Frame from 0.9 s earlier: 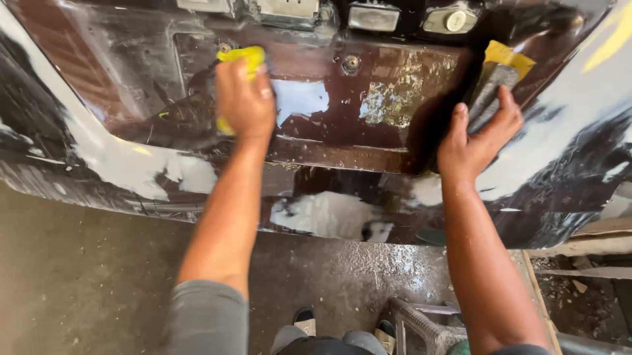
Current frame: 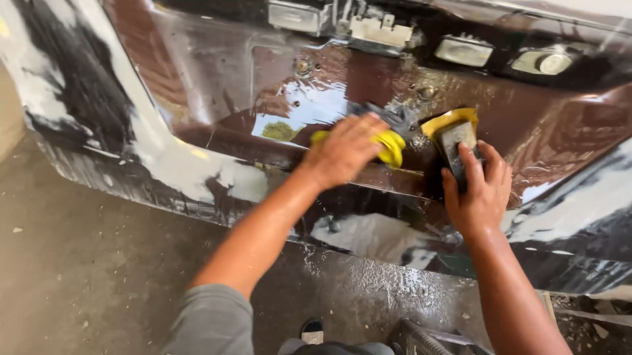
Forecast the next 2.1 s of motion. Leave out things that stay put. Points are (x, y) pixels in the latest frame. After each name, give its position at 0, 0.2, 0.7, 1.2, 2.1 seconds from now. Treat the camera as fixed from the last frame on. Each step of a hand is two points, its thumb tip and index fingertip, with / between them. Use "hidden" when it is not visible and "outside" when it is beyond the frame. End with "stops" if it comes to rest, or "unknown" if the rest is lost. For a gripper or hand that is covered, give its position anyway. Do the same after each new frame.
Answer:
yellow and gray cloth: (381, 136) (232, 66) (225, 21) outside (259, 32)
gray sanding block with yellow sandpaper: (457, 143) (425, 143) (355, 113) (298, 24) (278, 38)
left hand: (374, 151)/(380, 142) (240, 78)/(226, 59) (244, 45)/(229, 20) (203, 11)/outside (263, 68)/(266, 30)
right hand: (446, 172)/(462, 146) (422, 171)/(431, 145) (357, 138)/(354, 112) (295, 66)/(304, 28) (263, 69)/(279, 41)

